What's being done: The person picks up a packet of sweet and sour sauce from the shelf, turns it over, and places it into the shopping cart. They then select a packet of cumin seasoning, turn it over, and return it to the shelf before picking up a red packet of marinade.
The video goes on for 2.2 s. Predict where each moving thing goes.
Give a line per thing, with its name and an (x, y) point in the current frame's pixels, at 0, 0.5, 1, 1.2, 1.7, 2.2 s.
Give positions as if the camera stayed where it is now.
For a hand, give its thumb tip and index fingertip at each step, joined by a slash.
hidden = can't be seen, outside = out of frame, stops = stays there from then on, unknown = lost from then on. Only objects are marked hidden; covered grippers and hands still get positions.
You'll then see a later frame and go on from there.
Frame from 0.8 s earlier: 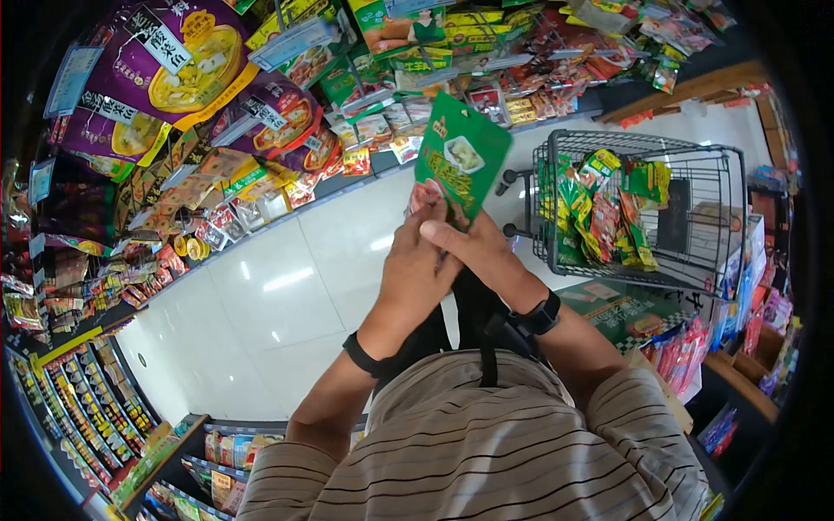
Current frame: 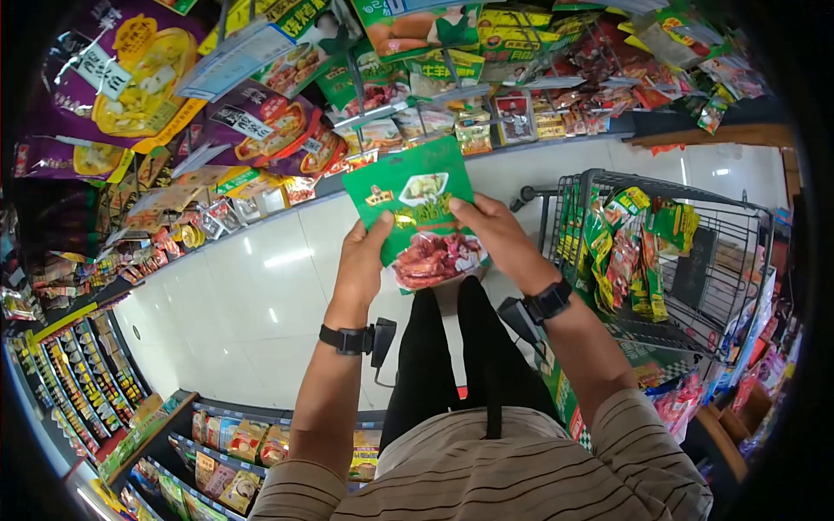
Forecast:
green seasoning packet with meat picture: (418, 216) (389, 156) (378, 137) (375, 133) (364, 99) (380, 96)
left hand: (387, 214)/(395, 206) (358, 152)/(368, 149) (347, 130)/(359, 129) (344, 128)/(353, 126) (336, 93)/(344, 94) (366, 236)/(366, 226)
right hand: (456, 201)/(444, 209) (422, 146)/(412, 151) (409, 122)/(401, 133) (405, 117)/(399, 128) (403, 103)/(405, 101) (448, 256)/(439, 259)

